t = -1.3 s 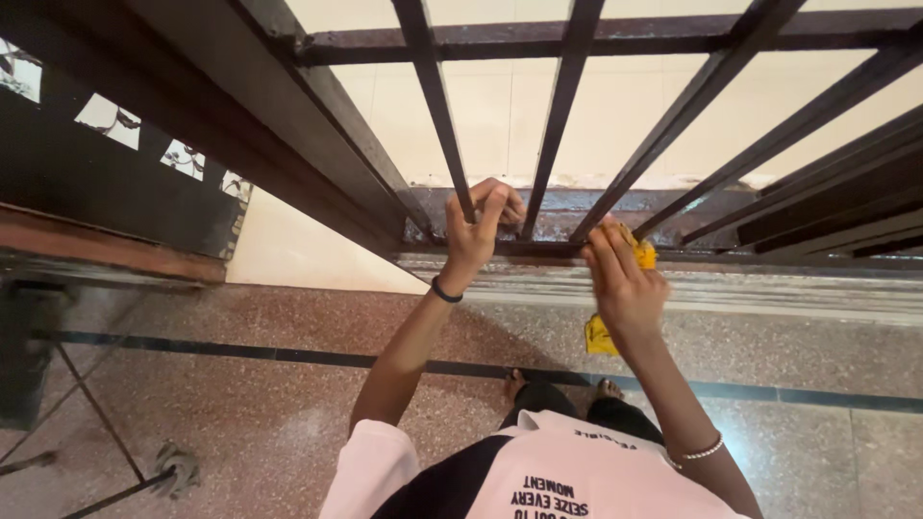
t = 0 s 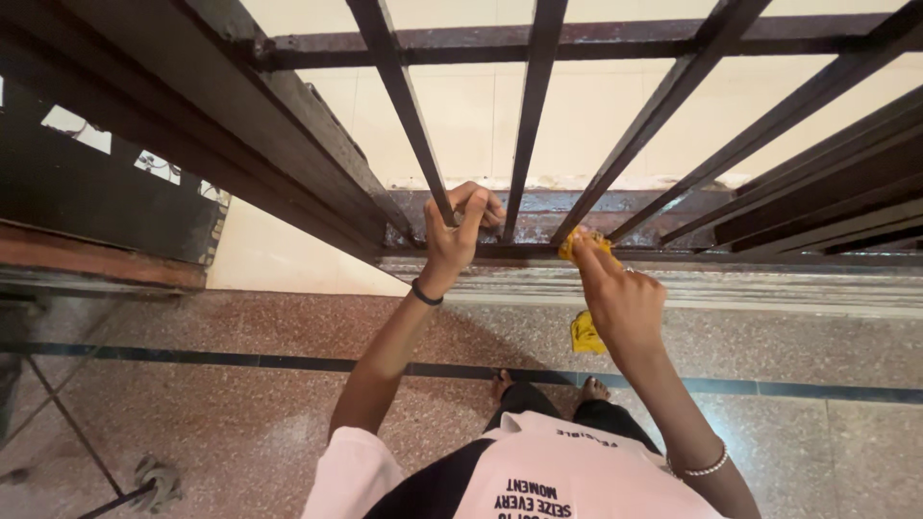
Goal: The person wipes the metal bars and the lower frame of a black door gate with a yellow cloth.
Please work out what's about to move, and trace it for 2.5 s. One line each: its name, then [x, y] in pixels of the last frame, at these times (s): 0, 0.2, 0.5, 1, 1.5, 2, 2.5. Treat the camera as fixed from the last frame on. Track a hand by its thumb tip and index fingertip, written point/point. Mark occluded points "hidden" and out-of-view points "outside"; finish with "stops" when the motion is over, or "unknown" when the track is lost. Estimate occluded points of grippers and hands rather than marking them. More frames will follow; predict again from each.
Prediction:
yellow cloth: [583, 245] [584, 234] [587, 247] [639, 237] [701, 229] [704, 196] [709, 229]
right hand: [595, 262]/[583, 236] [591, 258]/[579, 231] [595, 261]/[586, 245] [654, 251]/[653, 235] [711, 230]/[718, 212] [684, 176]/[691, 194] [691, 243]/[709, 231]

